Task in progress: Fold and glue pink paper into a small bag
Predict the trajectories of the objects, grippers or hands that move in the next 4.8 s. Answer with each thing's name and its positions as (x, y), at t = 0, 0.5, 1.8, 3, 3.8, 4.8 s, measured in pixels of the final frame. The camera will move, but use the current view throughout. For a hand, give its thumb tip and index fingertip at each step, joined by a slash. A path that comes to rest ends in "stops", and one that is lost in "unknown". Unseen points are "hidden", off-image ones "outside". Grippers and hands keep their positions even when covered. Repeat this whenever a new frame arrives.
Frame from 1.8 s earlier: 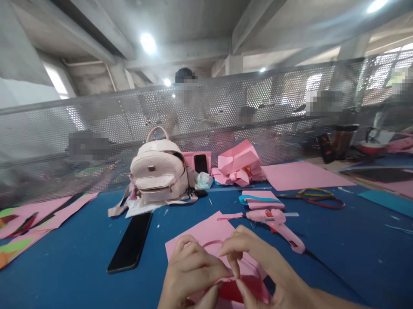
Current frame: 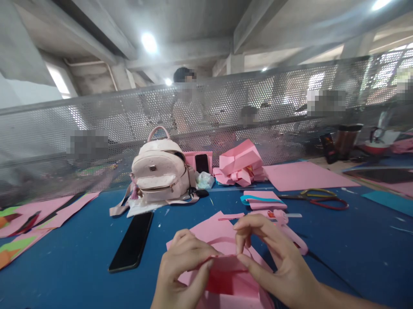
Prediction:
small pink paper bag: (226, 276) (223, 274) (216, 256) (194, 236) (189, 225) (187, 230)
pink hot glue gun: (277, 219) (277, 219) (277, 219) (277, 219) (268, 218) (245, 218)
left hand: (210, 259)/(222, 265) (209, 246)/(219, 251) (206, 239)/(207, 256) (184, 222)/(181, 230) (180, 224)/(187, 228) (184, 224)/(187, 230)
right hand: (241, 248)/(237, 230) (234, 240)/(228, 227) (226, 238)/(235, 247) (244, 238)/(240, 237) (277, 239)/(267, 230) (249, 242)/(244, 242)

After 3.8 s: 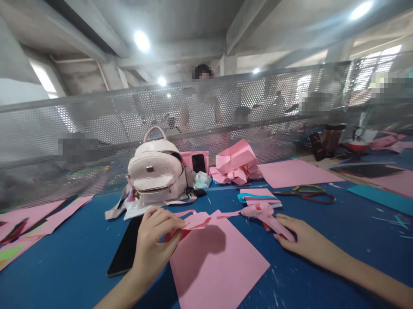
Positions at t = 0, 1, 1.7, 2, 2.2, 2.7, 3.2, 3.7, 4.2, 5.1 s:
pink hot glue gun: (265, 215) (245, 215) (241, 223) (240, 224) (240, 224) (241, 224) (241, 224) (243, 223) (247, 222) (256, 222)
left hand: (181, 224)/(187, 228) (185, 224)/(188, 230) (187, 229)/(192, 236) (187, 230)/(193, 237) (187, 230)/(193, 237) (186, 229)/(192, 236) (187, 228)/(192, 234) (185, 228)/(190, 234) stops
right hand: (273, 234)/(263, 226) (249, 238)/(243, 238) (247, 246)/(244, 248) (244, 246)/(246, 251) (246, 247)/(244, 248) (243, 246)/(246, 250) (243, 247)/(250, 252) (246, 247)/(251, 254) (249, 246)/(252, 253) (259, 246)/(263, 255)

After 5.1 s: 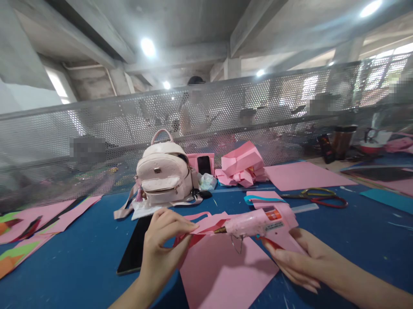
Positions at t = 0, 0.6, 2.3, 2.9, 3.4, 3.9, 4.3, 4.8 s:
small pink paper bag: (202, 227) (202, 227) (202, 227) (199, 239) (210, 255) (208, 252) (207, 249) (194, 222)
pink hot glue gun: (267, 223) (270, 236) hidden (284, 195) (287, 214) (290, 218) stops
left hand: (193, 227)/(197, 233) (191, 226)/(196, 231) (192, 225)/(196, 231) (189, 216)/(184, 225) (203, 227)/(193, 237) (201, 226)/(192, 235) (199, 223)/(189, 233) (182, 222)/(186, 227)
right hand: (269, 248)/(273, 258) (274, 262)/(276, 266) unknown

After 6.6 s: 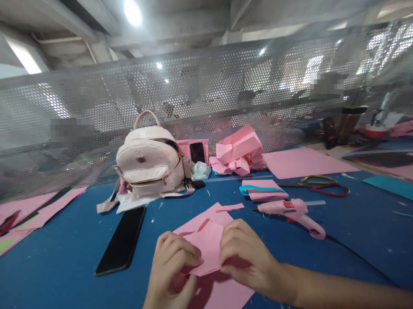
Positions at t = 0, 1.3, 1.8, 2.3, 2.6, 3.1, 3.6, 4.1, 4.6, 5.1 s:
left hand: (191, 265)/(199, 268) (197, 258)/(203, 266) (196, 256)/(202, 267) (195, 257)/(203, 266) (200, 257)/(204, 267) (202, 258)/(206, 268) (204, 258)/(208, 268) (207, 262)/(211, 270) stops
right hand: (224, 271)/(221, 267) (223, 264)/(223, 259) (223, 263)/(223, 260) (224, 264)/(223, 261) (223, 264)/(222, 260) (222, 263)/(221, 260) (223, 266)/(221, 261) stops

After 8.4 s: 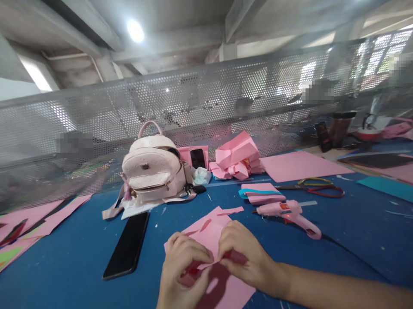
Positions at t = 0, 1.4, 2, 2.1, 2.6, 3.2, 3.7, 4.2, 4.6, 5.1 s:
left hand: (207, 261)/(211, 267) (208, 255)/(210, 265) (203, 256)/(207, 265) (200, 258)/(204, 268) stops
right hand: (223, 263)/(221, 262) (222, 259)/(222, 258) (223, 255)/(223, 255) (223, 257)/(224, 257) (219, 256)/(222, 260) (220, 257)/(220, 261) (220, 259)/(221, 263) stops

